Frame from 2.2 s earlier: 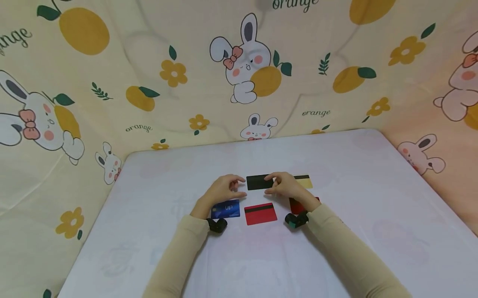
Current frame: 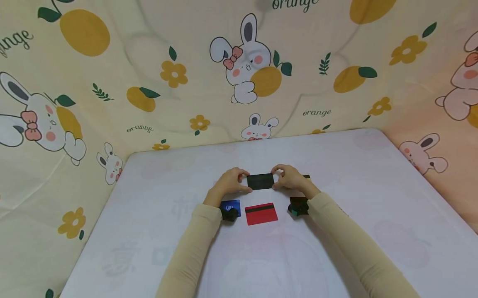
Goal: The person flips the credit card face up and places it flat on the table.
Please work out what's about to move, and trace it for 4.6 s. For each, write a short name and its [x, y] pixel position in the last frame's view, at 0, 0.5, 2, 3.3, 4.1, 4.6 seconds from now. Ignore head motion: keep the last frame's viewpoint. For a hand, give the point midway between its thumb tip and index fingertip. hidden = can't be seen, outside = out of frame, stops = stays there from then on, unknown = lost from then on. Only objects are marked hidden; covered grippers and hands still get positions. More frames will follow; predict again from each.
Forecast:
left hand: [255, 183] [257, 182] [256, 183] [259, 179] [267, 178] [267, 178]

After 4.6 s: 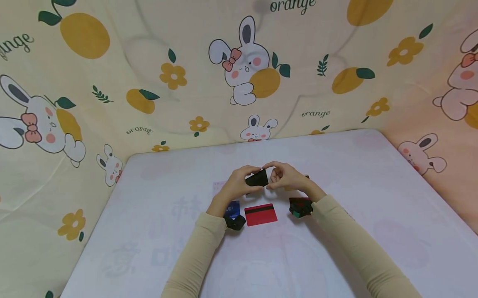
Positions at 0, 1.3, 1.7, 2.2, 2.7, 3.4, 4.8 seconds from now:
left hand: [267, 179] [265, 171] [265, 168] [265, 166] stops

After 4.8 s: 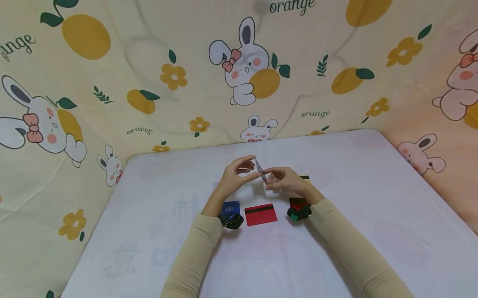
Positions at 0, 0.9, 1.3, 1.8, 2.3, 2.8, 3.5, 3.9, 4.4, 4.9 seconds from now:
black VIP card: [261, 171] [261, 171] [262, 171] [261, 172] [261, 173] [261, 173] [261, 173] [261, 174] [261, 177] [260, 180]
left hand: [261, 165] [257, 168] [256, 169] [254, 171] [253, 173] [253, 174] [253, 175] [253, 176] [253, 179] [252, 182]
right hand: [269, 180] [273, 176] [274, 176] [276, 175] [276, 175] [276, 173] [277, 173] [277, 174] [276, 177] [274, 180]

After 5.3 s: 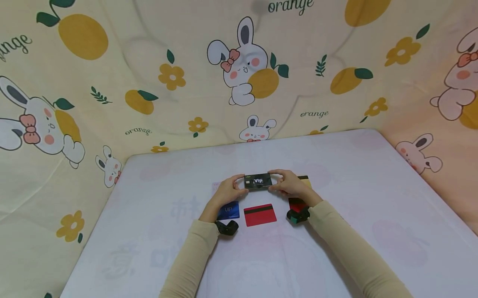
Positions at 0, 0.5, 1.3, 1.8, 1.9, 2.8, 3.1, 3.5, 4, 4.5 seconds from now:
left hand: [251, 183] [251, 184] [250, 184] [250, 185] [250, 184] [251, 189] [253, 193] [253, 201] [252, 211] [253, 215]
right hand: [272, 181] [271, 182] [272, 182] [272, 182] [272, 182] [274, 186] [274, 188] [275, 196] [277, 205] [276, 209]

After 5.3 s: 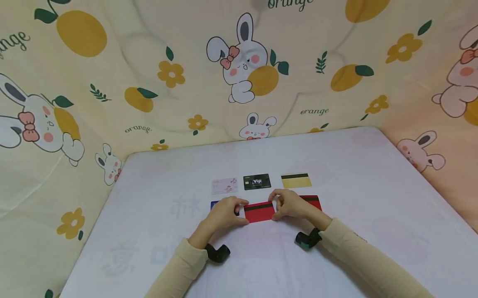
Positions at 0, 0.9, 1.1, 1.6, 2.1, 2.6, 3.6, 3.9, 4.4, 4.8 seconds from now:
red card with black stripe: [259, 212] [259, 212] [259, 212] [259, 208] [257, 199] [257, 198] [256, 194] stops
left hand: [253, 213] [253, 215] [254, 215] [252, 210] [250, 201] [250, 201] [249, 199] [251, 201] [252, 196] [259, 195]
right hand: [274, 210] [275, 210] [275, 211] [274, 208] [272, 200] [272, 198] [271, 191] [270, 192] [270, 192] [267, 195]

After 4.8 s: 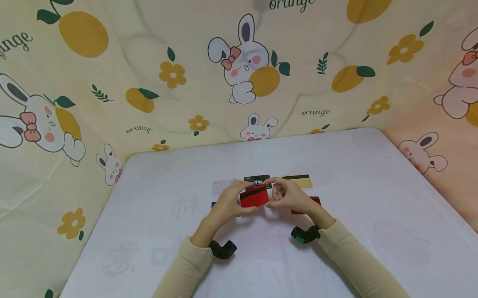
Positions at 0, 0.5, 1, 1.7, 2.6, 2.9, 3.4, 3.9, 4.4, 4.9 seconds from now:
left hand: [259, 196] [263, 198] [263, 198] [264, 195] [261, 189] stops

